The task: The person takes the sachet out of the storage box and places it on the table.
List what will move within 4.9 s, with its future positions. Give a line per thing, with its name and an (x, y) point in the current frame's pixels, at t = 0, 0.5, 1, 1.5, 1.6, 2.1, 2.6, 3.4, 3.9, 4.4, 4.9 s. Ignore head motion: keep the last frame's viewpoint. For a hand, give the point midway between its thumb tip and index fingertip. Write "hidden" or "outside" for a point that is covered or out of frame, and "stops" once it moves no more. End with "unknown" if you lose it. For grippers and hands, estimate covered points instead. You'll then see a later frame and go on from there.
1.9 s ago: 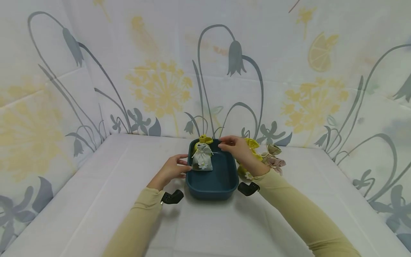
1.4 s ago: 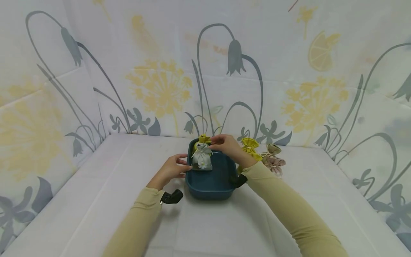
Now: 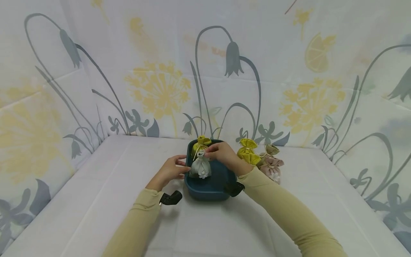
pale gray-green sachet: (200, 167) (205, 168) (219, 168) (242, 173) (246, 174) (256, 180) (257, 182) (255, 184) stops
right hand: (207, 154) (214, 153) (230, 154) (253, 159) (258, 160) (266, 166) (266, 169) (258, 160) (241, 155) (230, 148) (220, 142)

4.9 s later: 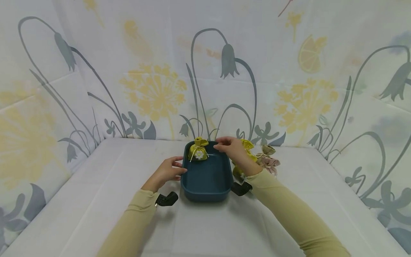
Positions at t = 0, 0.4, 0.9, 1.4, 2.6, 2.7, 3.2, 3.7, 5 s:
yellow sachet with white flower: (198, 151) (198, 151) (198, 151) (197, 152) (205, 167) (207, 168) (223, 169) (249, 175) (277, 186)
right hand: (217, 143) (210, 141) (207, 139) (202, 141) (210, 154) (213, 154) (232, 154) (260, 160) (284, 170)

